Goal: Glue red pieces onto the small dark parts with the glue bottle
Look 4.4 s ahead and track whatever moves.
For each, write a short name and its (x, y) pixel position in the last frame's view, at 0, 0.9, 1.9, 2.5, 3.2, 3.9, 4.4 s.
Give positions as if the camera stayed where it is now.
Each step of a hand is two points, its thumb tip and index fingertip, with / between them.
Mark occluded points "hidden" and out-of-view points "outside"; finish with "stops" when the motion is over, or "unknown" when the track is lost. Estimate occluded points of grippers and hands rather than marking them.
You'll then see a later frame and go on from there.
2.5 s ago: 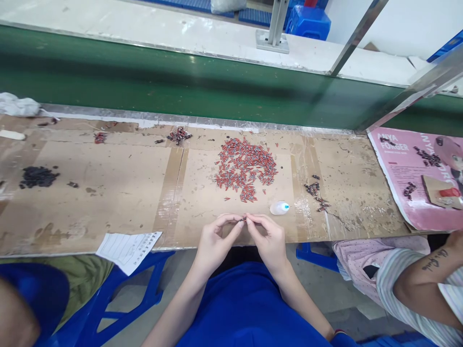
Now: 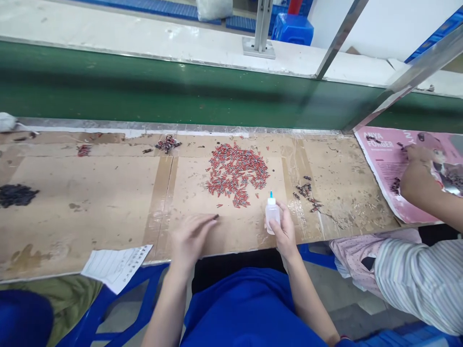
small glue bottle with teal nozzle: hidden (258, 218) (258, 218) (257, 218) (272, 202) (270, 207) (270, 207)
small dark part: (216, 217) (232, 223) stops
left hand: (214, 221)/(216, 217) (229, 226)/(229, 223) (229, 226)/(230, 224) (229, 226)/(230, 224) (230, 226)/(230, 221) (229, 218)/(236, 221) (230, 224)/(234, 222)

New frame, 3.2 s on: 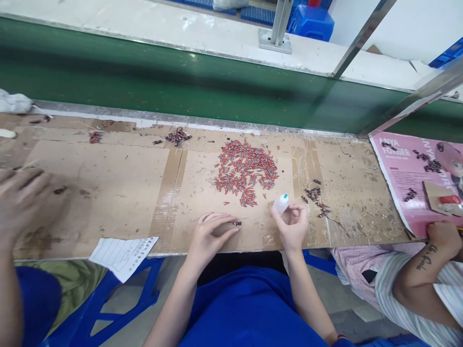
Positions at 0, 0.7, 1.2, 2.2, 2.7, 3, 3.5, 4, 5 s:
small dark part: (237, 224) (238, 224) (237, 224) (246, 226) (246, 230) (246, 228) (320, 208) hidden hidden
small dark part: (60, 190) (60, 190) (60, 190) (60, 190) (60, 190) (60, 190) (60, 190) (133, 203) (232, 222)
tiny red piece: hidden (249, 221) (251, 224) (248, 225) (249, 229) (248, 228) (322, 207) hidden hidden
left hand: (235, 225)/(236, 220) (235, 218)/(243, 221) (236, 223)/(239, 221) (247, 231)/(247, 227) (249, 232)/(250, 232) (248, 231)/(250, 230) (137, 190)/(136, 179) (99, 174)/(85, 192) (230, 225)/(227, 224)
right hand: (272, 210)/(289, 210) (255, 230)/(251, 228) (251, 225)/(249, 224) (250, 228)/(244, 225) (251, 234)/(246, 227) (252, 232)/(247, 227) (318, 210)/(324, 207) (289, 213)/(297, 196) (276, 213)/(275, 206)

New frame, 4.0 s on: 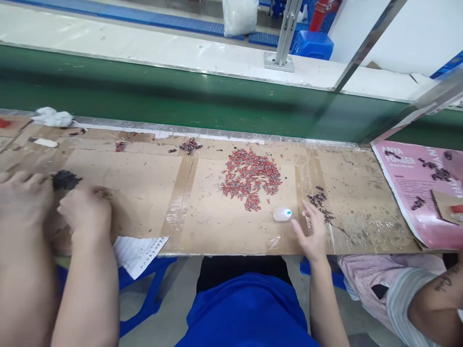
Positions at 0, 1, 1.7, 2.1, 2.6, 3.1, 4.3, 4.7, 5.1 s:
small glue bottle with teal nozzle: (281, 214) (280, 216) (270, 218) (265, 217) (264, 216) (264, 216) (279, 209) stops
small dark part: (148, 205) (237, 225) (239, 219) stops
left hand: (120, 178)/(107, 194) (234, 229)/(231, 228) (235, 223)/(240, 220) (235, 222)/(236, 219) (234, 222)/(236, 220) (234, 222)/(236, 220) (227, 196)/(230, 198) (237, 224)/(245, 222) (237, 222)/(241, 219)
right hand: (291, 218)/(299, 202) (279, 218)/(278, 211) (268, 215)/(268, 218) (263, 214)/(264, 216) (261, 214)/(262, 217) (261, 214)/(262, 217) (276, 224)/(294, 220) (244, 224)/(245, 221) (252, 221)/(250, 221)

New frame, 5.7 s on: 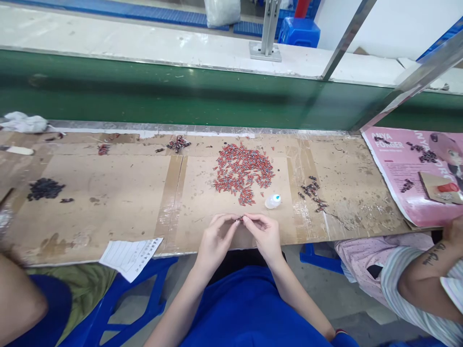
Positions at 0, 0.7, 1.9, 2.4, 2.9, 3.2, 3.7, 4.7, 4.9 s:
small glue bottle with teal nozzle: (273, 201) (273, 201) (273, 201) (277, 203) (268, 209) (264, 212) (262, 211) (264, 211) (271, 209)
small dark part: (67, 200) (67, 200) hidden hidden (237, 219) stops
right hand: (242, 219)/(242, 217) (245, 225)/(244, 221) (278, 210)/(288, 192) (269, 210)/(275, 202) (268, 207)/(266, 211) (261, 210)/(262, 213) (259, 210)/(260, 213) (261, 210)/(262, 213) (268, 210)/(269, 209)

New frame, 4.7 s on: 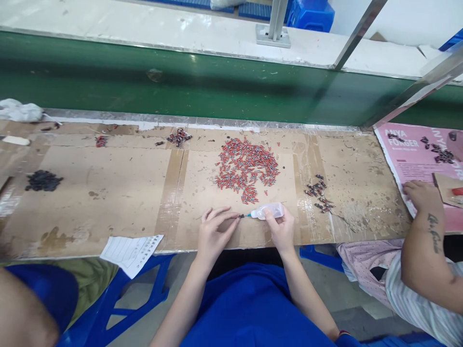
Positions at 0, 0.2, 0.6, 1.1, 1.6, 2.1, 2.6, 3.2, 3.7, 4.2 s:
small glue bottle with teal nozzle: (268, 211) (275, 209) (280, 209) (283, 212) stops
small dark part: (241, 216) (240, 216) (240, 217) (240, 217) (240, 217) (240, 217) (244, 217) (246, 221) stops
tiny red piece: hidden hidden hidden hidden (242, 223) (252, 220) (247, 216) (248, 221) stops
left hand: (237, 219)/(238, 218) (237, 219)/(238, 217) (239, 206)/(240, 206) (236, 199)/(238, 199) (239, 225)/(241, 223) (237, 222)/(237, 212) (239, 219)/(241, 217) (242, 224)/(244, 221) (242, 227)/(243, 223) (244, 229)/(245, 225)
right hand: (265, 209)/(266, 213) (272, 209)/(273, 209) (271, 212)/(283, 200) (280, 237)/(297, 235) (246, 225)/(239, 224) (254, 222)/(249, 222) (248, 217)/(246, 217) (250, 220)/(250, 220) (249, 223)/(247, 223) (250, 225)/(247, 227)

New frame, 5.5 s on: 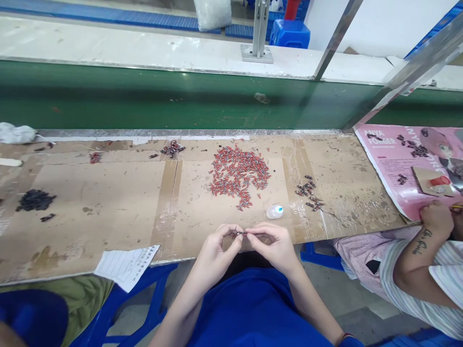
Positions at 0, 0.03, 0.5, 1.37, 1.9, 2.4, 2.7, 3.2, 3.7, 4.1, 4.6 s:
small glue bottle with teal nozzle: (274, 211) (274, 211) (274, 211) (274, 211) (274, 206) (276, 208) (267, 211) (272, 213) (251, 213) stops
small dark part: (48, 218) (48, 218) (48, 218) hidden hidden (152, 195) (213, 214) (227, 220) stops
left hand: (241, 235)/(244, 235) (241, 236)/(244, 235) (251, 237)/(254, 235) (227, 228)/(227, 222) (102, 205)/(100, 186) (152, 196)/(158, 194) (215, 213)/(215, 211) (226, 223)/(229, 220) stops
right hand: (245, 235)/(241, 235) (246, 236)/(241, 235) (257, 238)/(252, 239) (273, 221)/(286, 193) (269, 212)/(274, 201) (271, 213)/(275, 199) (263, 218)/(271, 208) (269, 215)/(268, 208) (248, 212)/(250, 213) stops

